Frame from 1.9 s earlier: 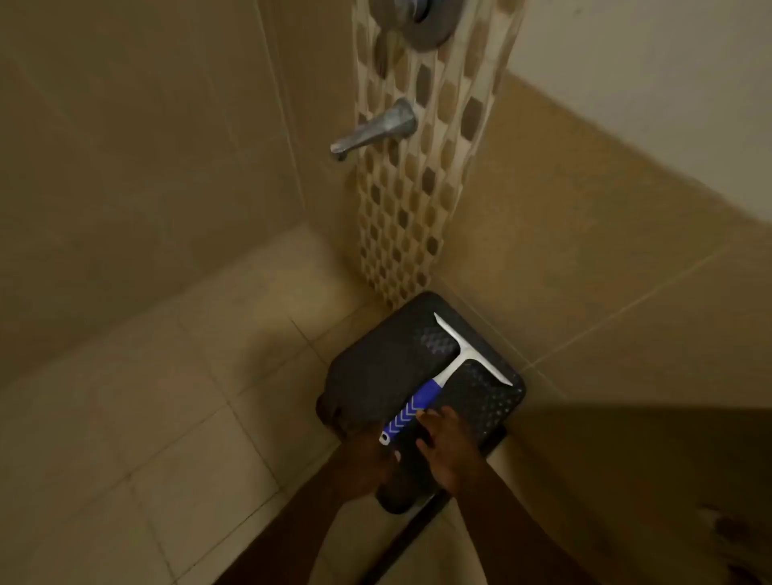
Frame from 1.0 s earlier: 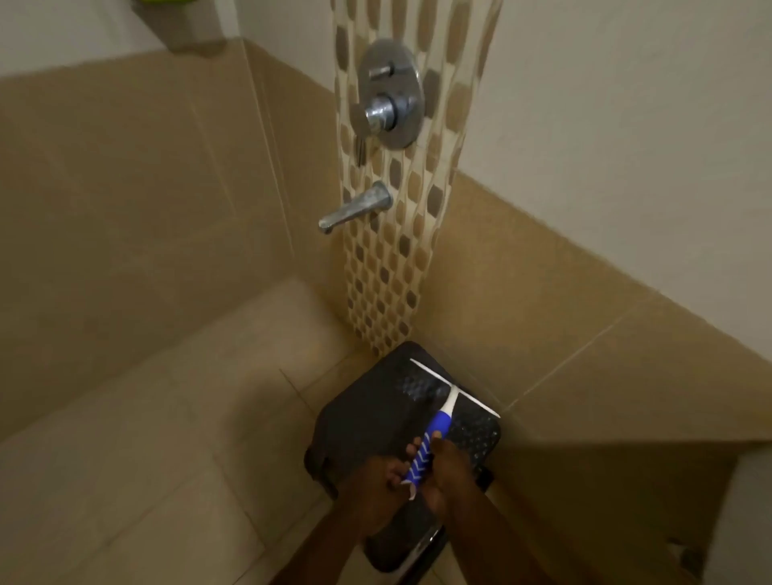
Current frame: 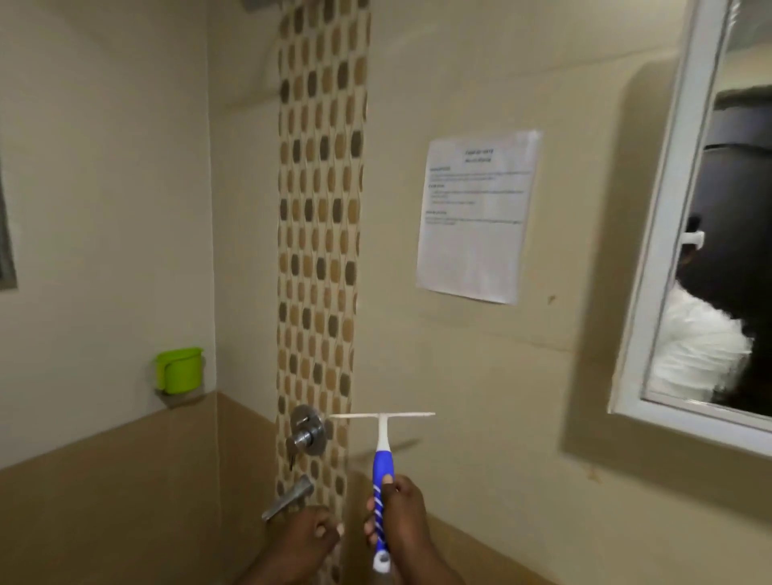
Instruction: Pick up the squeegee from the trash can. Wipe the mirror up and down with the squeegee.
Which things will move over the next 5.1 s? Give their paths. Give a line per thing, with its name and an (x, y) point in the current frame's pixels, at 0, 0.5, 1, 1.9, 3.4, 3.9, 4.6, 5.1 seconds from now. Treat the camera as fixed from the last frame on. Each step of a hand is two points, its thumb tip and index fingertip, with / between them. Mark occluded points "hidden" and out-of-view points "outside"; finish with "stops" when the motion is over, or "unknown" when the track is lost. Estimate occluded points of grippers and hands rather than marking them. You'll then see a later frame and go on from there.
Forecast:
blue and white squeegee: (384, 458) (508, 335) (697, 212) outside outside outside (766, 522) outside
left hand: (337, 529)/(336, 544) (469, 404)/(465, 422) (640, 302)/(632, 287) (713, 178)/(703, 97) (651, 301)/(634, 238) (628, 379)/(612, 322) (598, 466)/(582, 409) (608, 437)/(593, 379)
right hand: (387, 480)/(374, 497) (529, 369)/(510, 379) (748, 240)/(714, 250) outside outside outside outside/(744, 576) outside/(760, 565)

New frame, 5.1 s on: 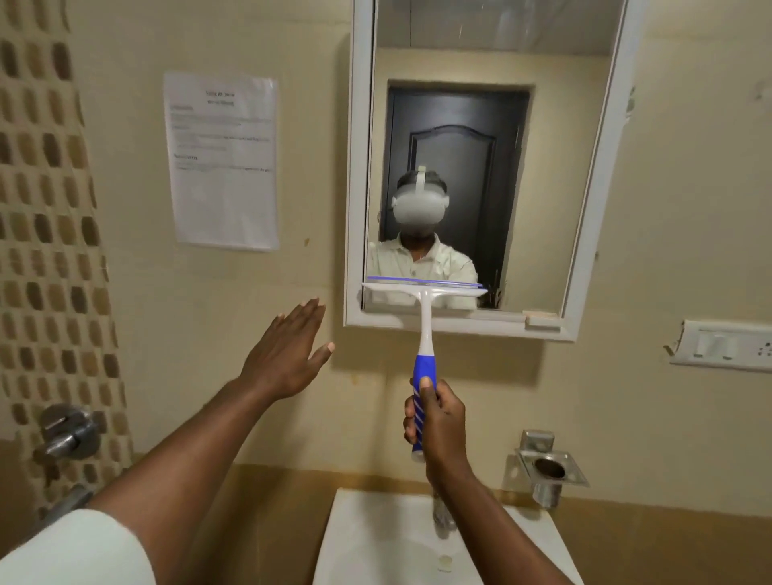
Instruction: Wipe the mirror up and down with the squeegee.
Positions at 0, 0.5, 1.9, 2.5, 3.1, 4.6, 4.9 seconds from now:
blue and white squeegee: (426, 356) (496, 87) (496, 155) (481, 302) (478, 379) (554, 63) (553, 80)
left hand: (329, 339)/(322, 299) (373, 145)/(365, 85) (388, 200)/(378, 151) (371, 313)/(365, 266) (372, 373)/(368, 326) (398, 169)/(394, 112) (397, 185)/(392, 132)
right hand: (422, 378)/(409, 392) (493, 111)/(471, 129) (492, 177)/(471, 189) (480, 322)/(462, 330) (479, 402)/(459, 414) (547, 85)/(520, 111) (546, 106)/(519, 130)

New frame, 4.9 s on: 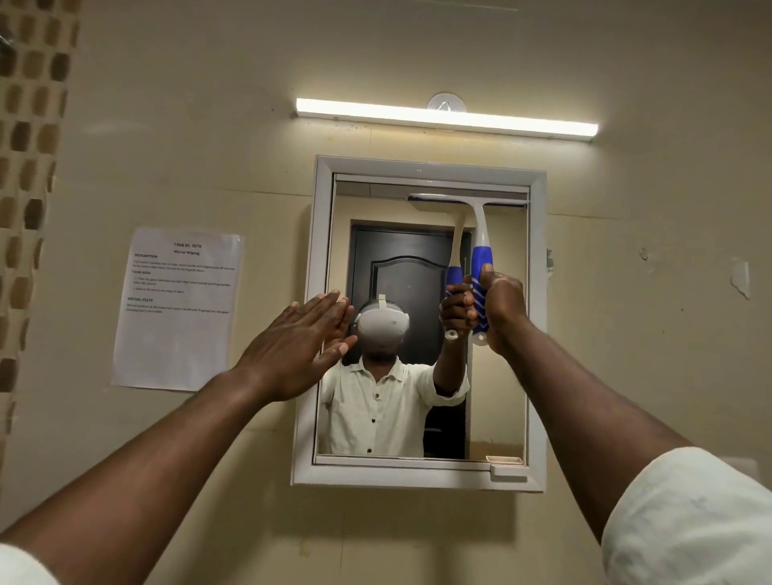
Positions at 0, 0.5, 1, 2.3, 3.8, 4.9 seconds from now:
blue and white squeegee: (482, 250) (483, 315) (483, 433) (484, 541) (485, 241) (486, 405)
left hand: (348, 341)/(344, 291) (360, 375)/(353, 326) (381, 475)/(376, 418) (366, 549)/(361, 482) (363, 407)/(359, 351) (392, 477)/(390, 415)
right hand: (480, 269)/(460, 286) (481, 332)/(463, 348) (489, 457)/(472, 471) (485, 568)/outside (489, 257)/(472, 265) (490, 425)/(474, 431)

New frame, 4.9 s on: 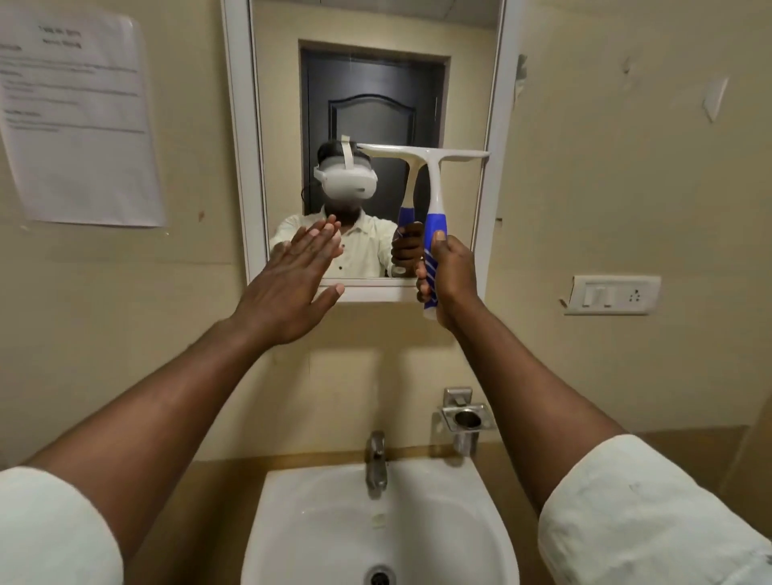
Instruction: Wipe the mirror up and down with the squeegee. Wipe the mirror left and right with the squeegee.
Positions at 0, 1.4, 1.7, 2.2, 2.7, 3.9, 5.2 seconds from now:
blue and white squeegee: (435, 217) (427, 324) (418, 234) outside outside outside outside
left hand: (341, 281)/(337, 226) (323, 335)/(315, 284) (295, 261)/(287, 205) (235, 70)/outside (218, 58)/outside (298, 94)/(285, 20) (438, 119)/(435, 53)
right hand: (437, 235)/(422, 244) (424, 340)/(417, 353) (408, 252)/(417, 255) (372, 28)/outside (384, 5)/outside (461, 9)/outside outside

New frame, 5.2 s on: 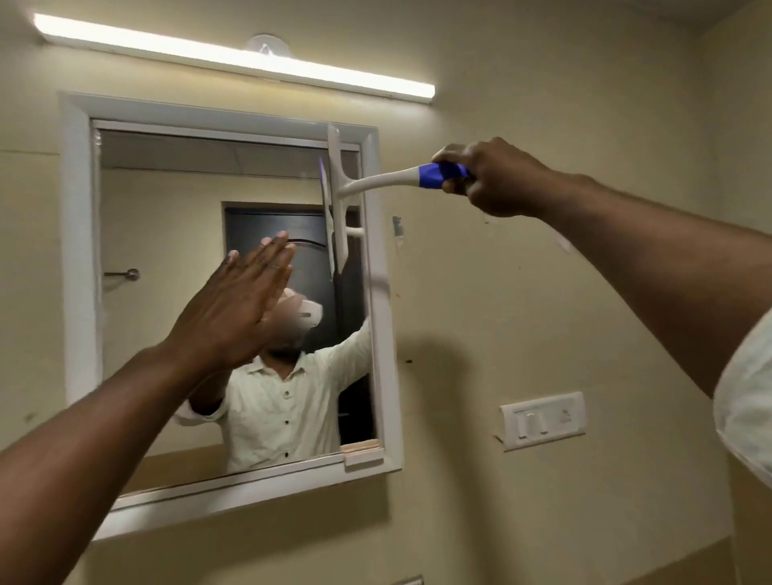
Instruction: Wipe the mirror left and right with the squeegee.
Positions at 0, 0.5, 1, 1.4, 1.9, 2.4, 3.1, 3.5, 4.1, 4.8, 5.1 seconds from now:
blue and white squeegee: (420, 176) (209, 253) (205, 274) (220, 280) (366, 290) (446, 297) (392, 311) (227, 367) (214, 396) (353, 389) (422, 383)
left hand: (297, 297)/(289, 237) (23, 336)/(10, 263) outside (65, 351)/(53, 282) (271, 330)/(262, 273) (352, 340)/(341, 287) (166, 374)/(153, 313) (10, 424)/outside (34, 434)/(20, 360) (230, 418)/(219, 358) (329, 406)/(319, 352)
right hand: (453, 183)/(432, 164) (250, 264)/(229, 235) (233, 286)/(221, 253) (245, 292)/(236, 259) (394, 303)/(376, 278) (475, 306)/(456, 284) (418, 323)/(402, 301) (257, 377)/(238, 343) (249, 409)/(225, 374) (381, 403)/(361, 372) (451, 392)/(430, 368)

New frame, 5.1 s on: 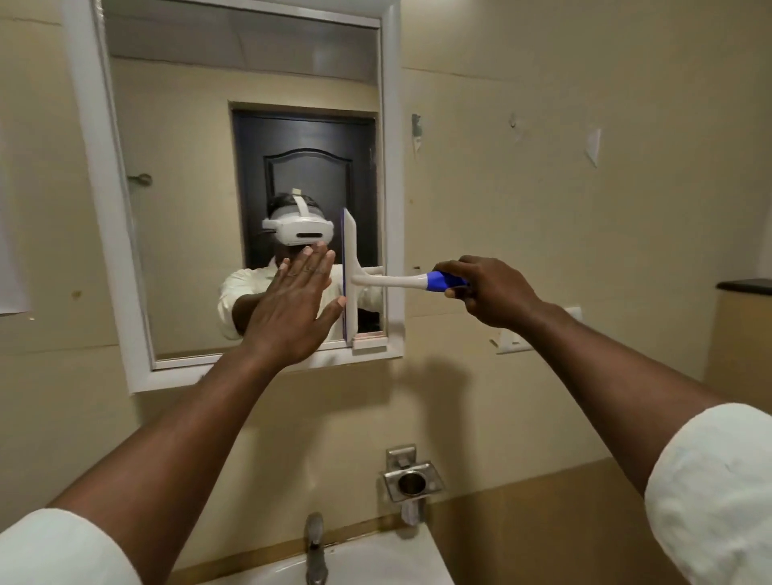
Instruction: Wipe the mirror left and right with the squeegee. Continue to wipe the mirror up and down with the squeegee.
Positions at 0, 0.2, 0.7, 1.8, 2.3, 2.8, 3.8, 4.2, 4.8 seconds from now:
blue and white squeegee: (427, 281) (454, 279) (462, 277) (273, 112) (315, 81) (323, 104) (333, 217) (338, 282) (343, 391)
left hand: (341, 293)/(331, 245) (363, 294)/(352, 247) (349, 297)/(339, 250) (131, 194)/(108, 116) (169, 185)/(138, 112) (204, 196)/(185, 131) (228, 280)/(218, 226) (244, 322)/(237, 268) (257, 408)/(248, 354)
right hand: (454, 290)/(435, 268) (482, 287)/(463, 267) (490, 284)/(472, 264) (260, 131)/(281, 127) (302, 99)/(320, 94) (310, 123)/(328, 118) (324, 238)/(332, 231) (328, 306)/(337, 291) (332, 416)/(340, 397)

